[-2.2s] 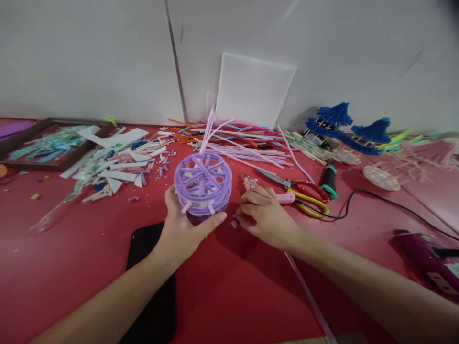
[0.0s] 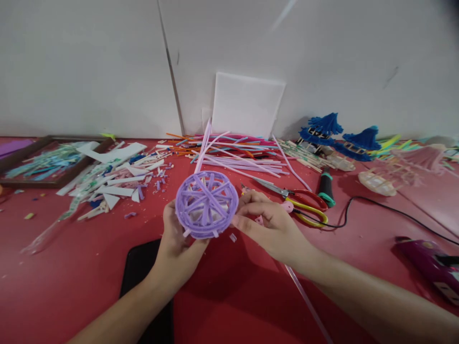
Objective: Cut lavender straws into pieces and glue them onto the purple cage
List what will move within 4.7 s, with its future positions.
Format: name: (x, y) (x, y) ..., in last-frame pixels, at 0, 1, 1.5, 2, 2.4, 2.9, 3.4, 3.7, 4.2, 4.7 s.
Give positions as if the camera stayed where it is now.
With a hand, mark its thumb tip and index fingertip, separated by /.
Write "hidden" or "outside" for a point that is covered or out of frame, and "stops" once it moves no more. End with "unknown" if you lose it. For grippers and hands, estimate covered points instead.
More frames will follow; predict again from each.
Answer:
purple round cage: (207, 204) (204, 206) (202, 206) (202, 205) (195, 197) (192, 197) (198, 199) (200, 199) (198, 199) (193, 196)
pink glue gun: (265, 210) (265, 210) (265, 210) (265, 210) (258, 208) (287, 200) (279, 240) (278, 238) (277, 238) (287, 225)
left hand: (209, 230)/(192, 206) (210, 230)/(190, 208) (203, 225)/(198, 218) (224, 244)/(207, 209) (216, 230)/(197, 203) (214, 221)/(183, 196) (218, 227)/(180, 198) (219, 227)/(181, 197) (218, 225)/(181, 198) (214, 220)/(192, 199)
right hand: (231, 218)/(231, 229) (230, 219)/(230, 227) (239, 216)/(239, 215) (234, 234)/(222, 237) (281, 216)/(264, 197) (276, 214)/(271, 216) (273, 238)/(271, 238) (274, 236)/(273, 239) (275, 239)/(278, 243) (280, 231)/(272, 220)

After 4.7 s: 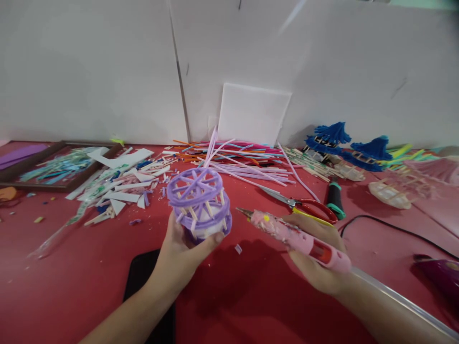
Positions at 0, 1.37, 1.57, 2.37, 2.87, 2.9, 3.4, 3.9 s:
purple round cage: (199, 204) (206, 209) (204, 205) (201, 202) (203, 205) (205, 206) (223, 215) (226, 219)
pink glue gun: (298, 239) (301, 242) (292, 235) (269, 219) stops
small lavender straw piece: (238, 248) (238, 248) (238, 248) (239, 249) (239, 250) (240, 252) (249, 239) (253, 245)
left hand: (220, 230)/(198, 207) (224, 237)/(204, 212) (220, 231)/(199, 207) (217, 226)/(202, 207) (223, 233)/(192, 209) (224, 235)/(192, 210) (226, 248)/(198, 212) (227, 250)/(199, 212)
right hand: (289, 244)/(281, 231) (292, 245)/(294, 247) unknown

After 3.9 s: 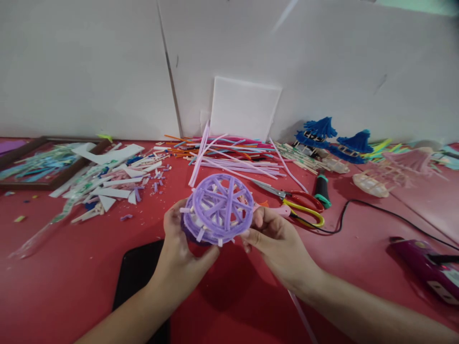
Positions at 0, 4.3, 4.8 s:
purple round cage: (218, 210) (205, 222) (206, 224)
left hand: (220, 240)/(191, 205) (214, 226)/(213, 216) unknown
right hand: (242, 232)/(260, 229) (239, 240)/(236, 249) (238, 244)/(240, 254)

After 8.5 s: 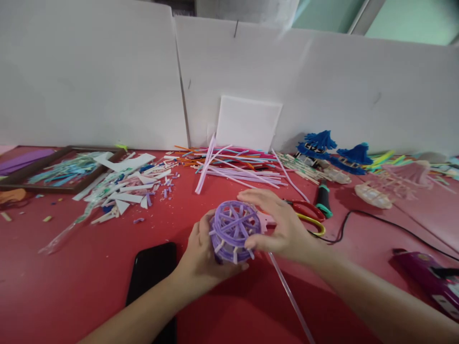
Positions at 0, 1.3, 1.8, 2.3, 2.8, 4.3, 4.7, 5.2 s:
purple round cage: (234, 232) (235, 230) (235, 228) (236, 230) (236, 230) (232, 225) (234, 225) (230, 223)
right hand: (241, 235)/(238, 199) (250, 232)/(248, 234) (247, 230)/(246, 236) (247, 236)/(244, 238) (256, 230)/(250, 231) (246, 234)/(241, 234) (250, 226)/(243, 235) (274, 216)/(261, 206)

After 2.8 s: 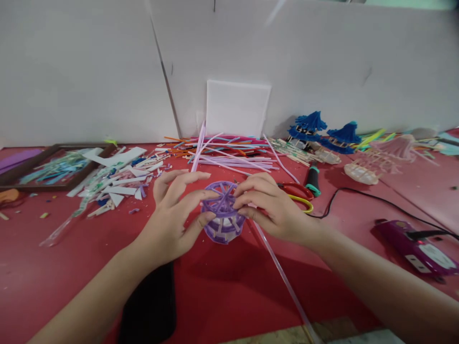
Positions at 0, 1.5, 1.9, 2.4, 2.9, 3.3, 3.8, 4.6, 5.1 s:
purple round cage: (223, 211) (219, 207) (221, 207) (218, 206) (200, 197) (164, 193) stops
pink glue gun: (250, 205) (250, 205) (250, 205) (250, 205) (252, 202) (265, 198) (283, 190) stops
bunch of lavender straws: (199, 150) (199, 150) (199, 150) (199, 150) (199, 150) (199, 150) (194, 149) (294, 107) (231, 233)
left hand: (211, 209)/(217, 203) (212, 210)/(218, 206) (216, 206)/(220, 209) (209, 208)/(214, 202) (185, 203)/(194, 198) (155, 196)/(160, 188) (196, 243)/(212, 232) (195, 214)/(198, 199) (237, 215)/(243, 235)
right hand: (240, 209)/(235, 211) (231, 214)/(227, 215) (234, 206)/(229, 215) (260, 196)/(247, 188) (279, 205)/(259, 200) (292, 198)/(273, 194) (188, 175)/(182, 168) (309, 40)/(307, 41) (240, 187)/(240, 194)

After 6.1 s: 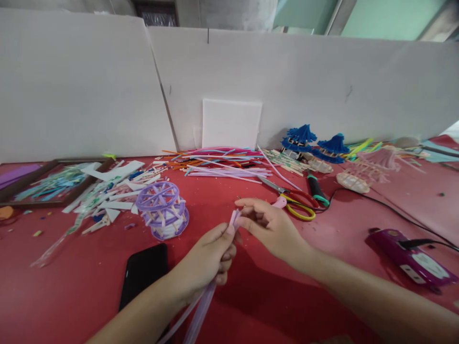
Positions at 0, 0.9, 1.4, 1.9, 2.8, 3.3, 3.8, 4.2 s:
purple round cage: (163, 209) (163, 209) (163, 209) (163, 209) (163, 209) (174, 207) (185, 206) (185, 206)
pink glue gun: (275, 205) (275, 205) (275, 205) (275, 205) (303, 191) (315, 191) stops
bunch of lavender straws: (214, 269) (219, 286) hidden hidden (123, 273) (139, 270) (156, 268) (150, 270)
left hand: (235, 225)/(239, 241) (234, 241)/(247, 259) (241, 238)/(238, 259) (235, 236)/(229, 261) (128, 217)/(132, 212) unknown
right hand: (238, 220)/(233, 210) (234, 234)/(224, 231) (233, 238)/(216, 231) (239, 239)/(221, 226) (316, 186)/(299, 184) (303, 206)/(299, 207) (308, 208)/(306, 207) (302, 200)/(304, 205)

